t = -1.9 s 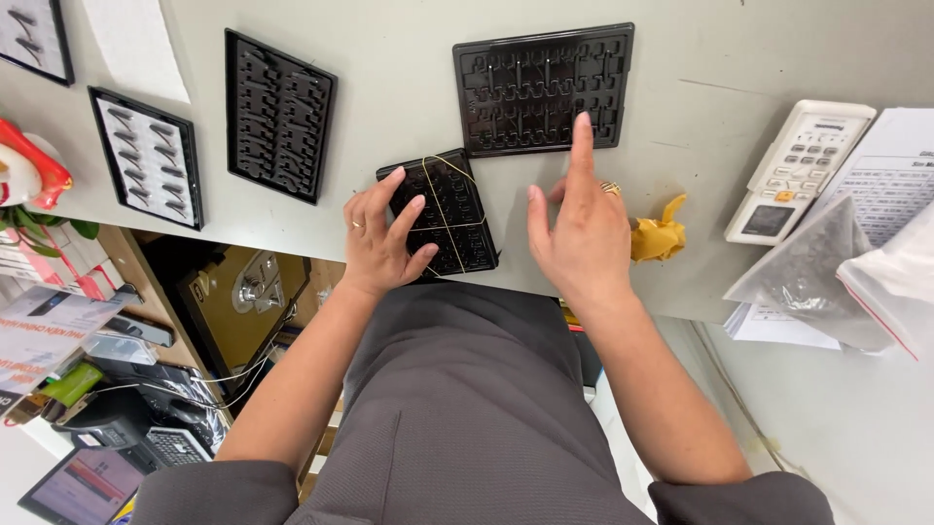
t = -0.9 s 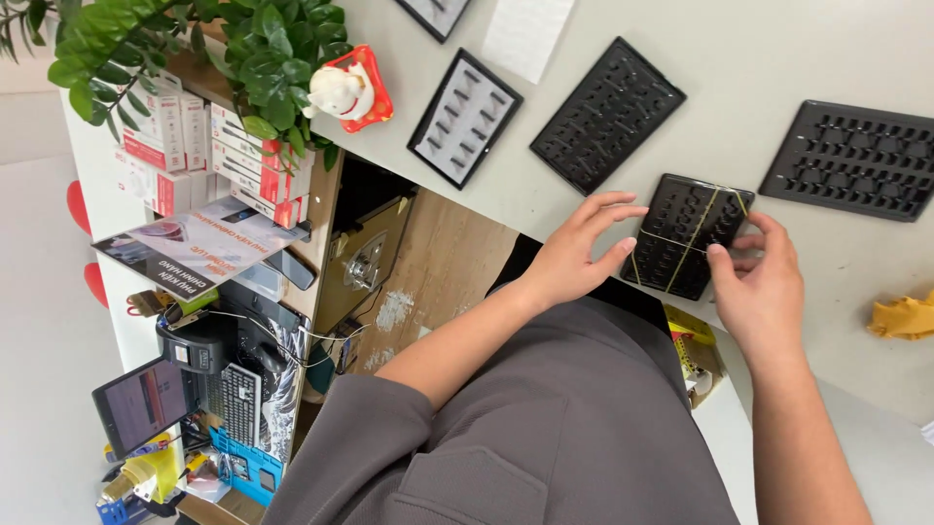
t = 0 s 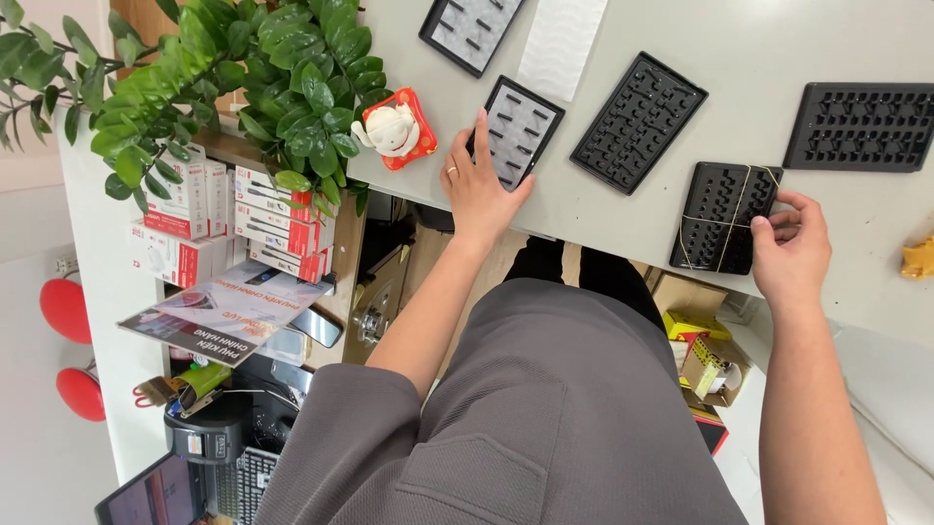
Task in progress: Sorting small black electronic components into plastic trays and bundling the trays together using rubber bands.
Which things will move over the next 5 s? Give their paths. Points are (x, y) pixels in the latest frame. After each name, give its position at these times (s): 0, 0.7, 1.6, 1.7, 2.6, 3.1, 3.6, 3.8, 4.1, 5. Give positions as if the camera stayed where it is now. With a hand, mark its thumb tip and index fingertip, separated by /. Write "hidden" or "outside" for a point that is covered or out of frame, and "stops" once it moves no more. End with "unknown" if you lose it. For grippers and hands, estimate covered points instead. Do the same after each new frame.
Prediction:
black slotted plastic tray: (638, 122) (638, 122) (747, 104) (790, 117) (889, 152) (721, 114) (664, 119) (656, 127) stops
white foam sheet: (563, 44) (563, 44) (563, 44) (563, 44) (563, 44) (563, 44) (563, 44) (563, 44) (589, 62) (932, 177)
left hand: (531, 177)/(480, 115) (700, 167)/(685, 77) (859, 170)/outside (909, 189)/outside outside (776, 165)/(799, 69) (707, 130)/(679, 55) (589, 52)/(572, 31) (589, 39)/(592, 33) (911, 174)/(917, 130)
right hand: (762, 221)/(776, 198) (785, 223)/(795, 201) (884, 222)/(859, 202) (928, 204)/(859, 185) outside (913, 230)/(892, 219) (843, 213)/(823, 207) (843, 212)/(825, 207) (842, 217)/(828, 211) outside

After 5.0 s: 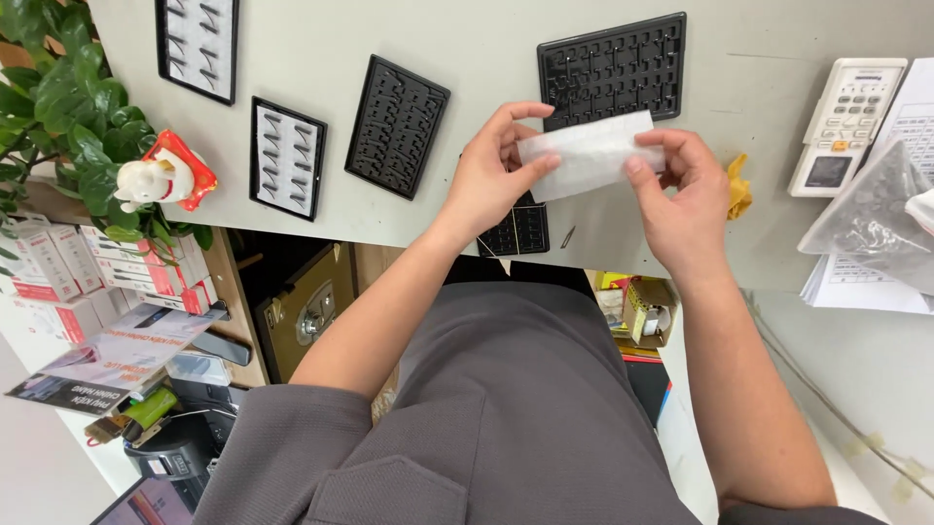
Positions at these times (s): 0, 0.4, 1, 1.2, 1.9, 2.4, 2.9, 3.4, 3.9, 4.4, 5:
black slotted plastic tray: (397, 127) (397, 127) (403, 116) (399, 123) (527, 65) (628, 78) (614, 84) (619, 82) (619, 81) (560, 71) (435, 75)
white foam sheet: (591, 155) (616, 83) (613, 86) (613, 87) (629, 84) stops
left hand: (556, 160)/(550, 114) (556, 87)/(562, 54) (449, 130)/(389, 86) (431, 155)/(353, 107) (529, 122)/(500, 23) (622, 137)/(655, 30) (607, 146)/(649, 38) (611, 140)/(648, 30) (611, 137)/(652, 27) (560, 136)/(536, 18) (433, 143)/(348, 61)
right hand: (631, 160)/(636, 141) (664, 88)/(685, 40) (648, 85)/(696, 13) (653, 81)/(688, 17) (728, 114)/(773, 41) (780, 154)/(843, 85) (727, 123)/(746, 68) (746, 88)/(743, 33) (747, 92)/(742, 38) (736, 97)/(733, 46) (685, 127)/(682, 75)

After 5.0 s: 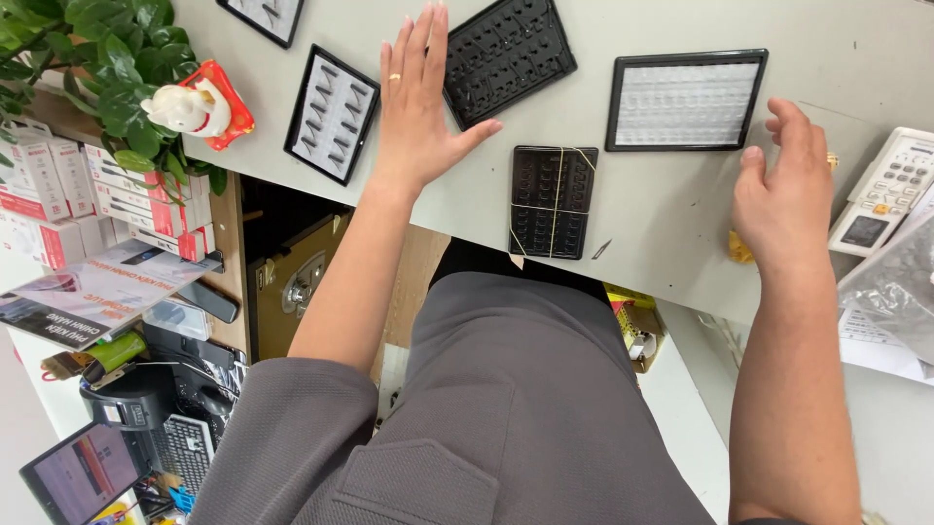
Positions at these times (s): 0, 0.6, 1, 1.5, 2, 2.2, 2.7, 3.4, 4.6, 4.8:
black slotted plastic tray: (502, 58) (500, 58) (500, 58) (500, 58) (500, 58) (500, 58) (500, 58) (500, 58) (567, 106) (568, 114)
white-lined tray of components: (331, 114) (331, 114) (331, 114) (331, 114) (331, 114) (331, 114) (334, 114) (356, 109) stops
left hand: (500, 124)/(439, 20) (292, 177)/(249, 129) (273, 166)/(257, 131) (264, 40)/outside (279, 2)/outside outside (333, 164)/(258, 82) (361, 157)/(297, 73) (553, 188)/(535, 86) (554, 194)/(537, 92)
right hand: (762, 155)/(770, 104) (543, 223)/(536, 200) (531, 262)/(526, 230) (520, 300)/(511, 271) (514, 309)/(517, 285) (496, 295)/(496, 272) (468, 271)/(466, 251) (467, 277)/(471, 259) (640, 154)/(583, 138) (637, 157)/(590, 154)

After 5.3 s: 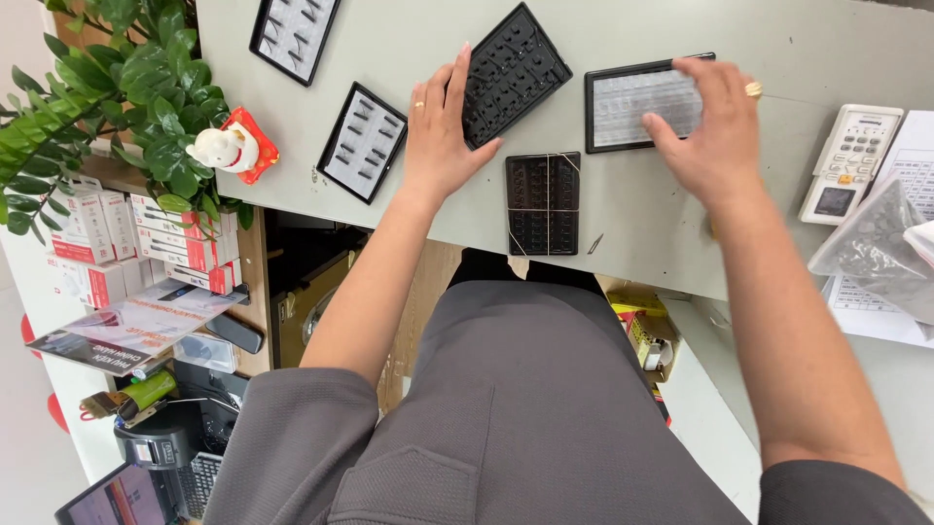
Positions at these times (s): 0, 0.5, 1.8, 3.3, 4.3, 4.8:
black slotted plastic tray: (649, 104) (652, 107) (370, 138) (591, 79) (496, 60) (492, 64)
white foam sheet: (647, 108) (649, 109) (371, 142) (591, 83) (493, 64) (490, 71)
left hand: (501, 141)/(463, 52) (496, 146)/(456, 55) (305, 274)/(283, 256) (401, 195)/(396, 171) (459, 164)/(429, 133) (459, 164)/(429, 131)
right hand: (646, 120)/(668, 68) (654, 152)/(635, 64) (340, 163)/(273, 140) (572, 122)/(524, 40) (507, 93)/(448, 25) (510, 89)/(447, 30)

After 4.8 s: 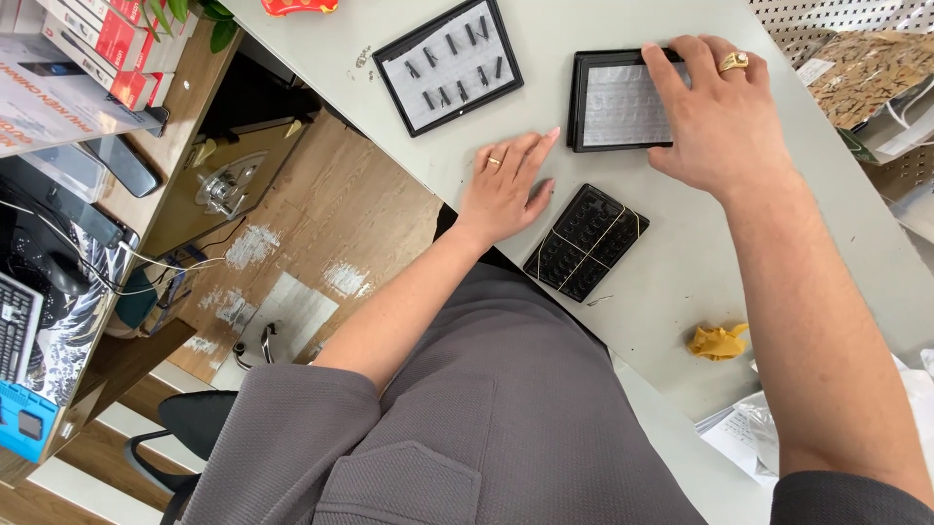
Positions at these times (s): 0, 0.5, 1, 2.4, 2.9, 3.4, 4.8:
black slotted plastic tray: (613, 101) (613, 101) (613, 101) (613, 101) (613, 101) (650, 90) (665, 72)
black slotted plastic tray: (645, 99) (664, 210) (668, 254) (644, 269) (699, 231) (734, 285) (734, 285)
white foam sheet: (638, 104) (661, 213) (666, 257) (643, 274) (699, 233) (736, 285) (736, 285)
left hand: (551, 179)/(552, 131) (604, 170)/(648, 190) (652, 262)/(664, 267) (651, 299)/(675, 302) (629, 182)/(634, 161) (613, 138)/(615, 62) (641, 37)/(647, 47)
right hand: (661, 152)/(656, 48) (679, 279)/(717, 175) (703, 344)/(768, 264) (699, 411)/(749, 349) (725, 307)/(797, 246) (715, 205)/(764, 161) (729, 103)/(733, 71)

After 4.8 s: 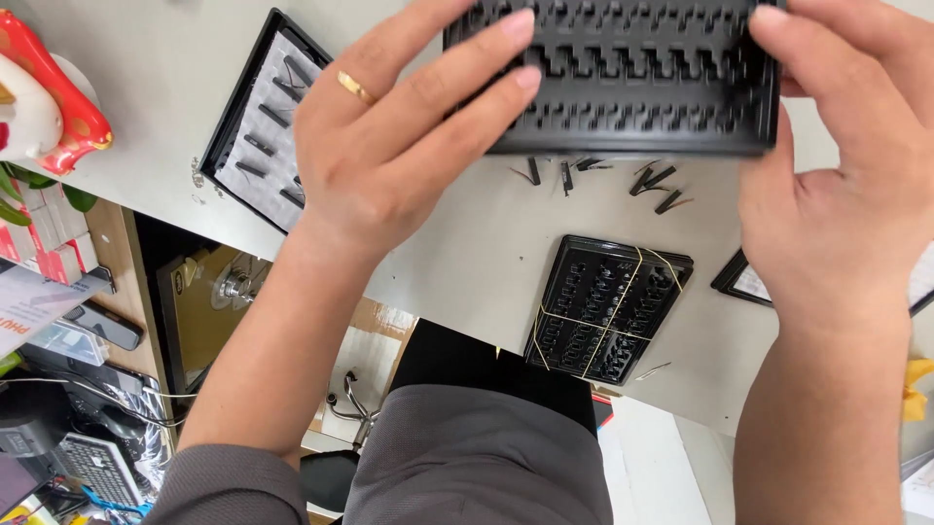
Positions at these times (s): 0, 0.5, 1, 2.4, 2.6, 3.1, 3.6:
black slotted plastic tray: (613, 66) outside hidden (427, 245) stops
small black electronic component: hidden hidden hidden (456, 218) (460, 202) (458, 199) (466, 200)
left hand: (497, 60)/(523, 71) (499, 85)/outside unknown
right hand: (775, 86)/(764, 21) (664, 152)/(669, 116) (702, 142)/(670, 124) (468, 217)/(470, 226) (471, 208)/(487, 229) (470, 206)/(473, 211) (490, 236)/(467, 218)

